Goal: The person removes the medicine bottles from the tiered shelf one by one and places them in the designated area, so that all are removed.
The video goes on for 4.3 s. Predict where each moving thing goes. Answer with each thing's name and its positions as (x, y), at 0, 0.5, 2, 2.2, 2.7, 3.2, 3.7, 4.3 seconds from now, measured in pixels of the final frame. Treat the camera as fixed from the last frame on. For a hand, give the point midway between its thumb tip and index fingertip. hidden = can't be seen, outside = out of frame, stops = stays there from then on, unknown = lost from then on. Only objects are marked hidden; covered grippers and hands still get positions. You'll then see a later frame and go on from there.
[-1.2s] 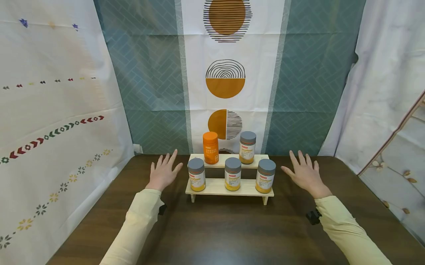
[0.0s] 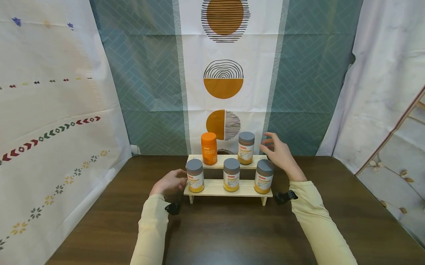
gray-capped medicine bottle with white and yellow label: (246, 148) (246, 148) (264, 143) (269, 144) (279, 149) (282, 151) (285, 153) (285, 159)
right hand: (261, 139) (248, 140) (265, 135) (271, 136) (281, 142) (285, 145) (289, 147) (288, 152)

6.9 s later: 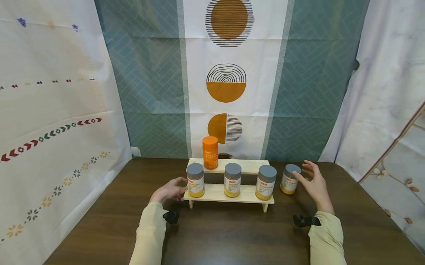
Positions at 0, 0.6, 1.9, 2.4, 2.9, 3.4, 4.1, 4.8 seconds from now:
orange medicine bottle: (211, 152) (211, 152) (211, 152) (211, 152) (211, 152) (211, 152) (213, 151) (230, 144)
right hand: (299, 166) (294, 161) (248, 142) (229, 147) (216, 147) (209, 146) (211, 144) (229, 137)

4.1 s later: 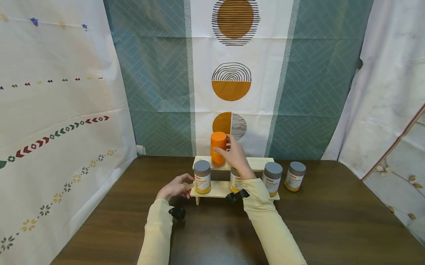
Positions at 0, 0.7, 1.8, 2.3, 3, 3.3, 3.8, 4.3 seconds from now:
orange medicine bottle: (218, 149) (236, 142) (276, 141) (294, 143) (303, 151) (311, 155) (321, 157) (330, 162)
right hand: (218, 142) (236, 134) (278, 134) (297, 137) (305, 145) (314, 149) (324, 151) (335, 155)

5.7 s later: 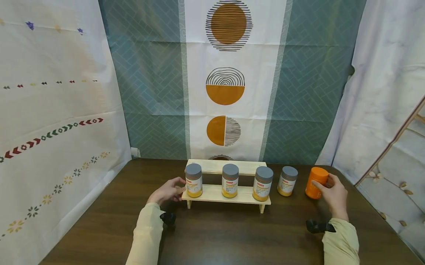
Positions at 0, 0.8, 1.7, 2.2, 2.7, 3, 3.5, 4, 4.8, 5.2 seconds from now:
right hand: (320, 178) (318, 179) (322, 169) (321, 165) (306, 160) (297, 160) (283, 162) (273, 167) (267, 173) (265, 174)

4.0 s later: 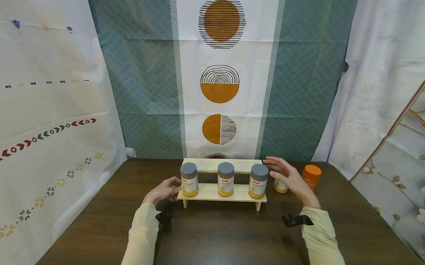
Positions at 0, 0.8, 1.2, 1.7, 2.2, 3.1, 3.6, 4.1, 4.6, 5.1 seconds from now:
gray-capped medicine bottle with white and yellow label: (258, 181) (258, 181) (258, 181) (258, 181) (258, 182) (274, 179) (283, 181) (283, 189) stops
right hand: (268, 165) (262, 170) (261, 172) (260, 175) (260, 175) (277, 174) (287, 177) (288, 184) stops

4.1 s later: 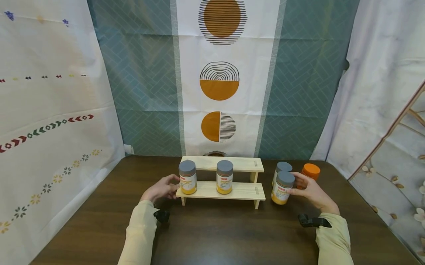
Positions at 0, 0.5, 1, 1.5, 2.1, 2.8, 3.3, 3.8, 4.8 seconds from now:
gray-capped medicine bottle with white and yellow label: (224, 177) (224, 177) (224, 177) (224, 177) (224, 177) (224, 177) (225, 177) (225, 177) (240, 168)
right hand: (286, 183) (284, 185) (284, 184) (282, 173) (256, 162) (229, 172) (223, 176) (224, 176) (240, 165)

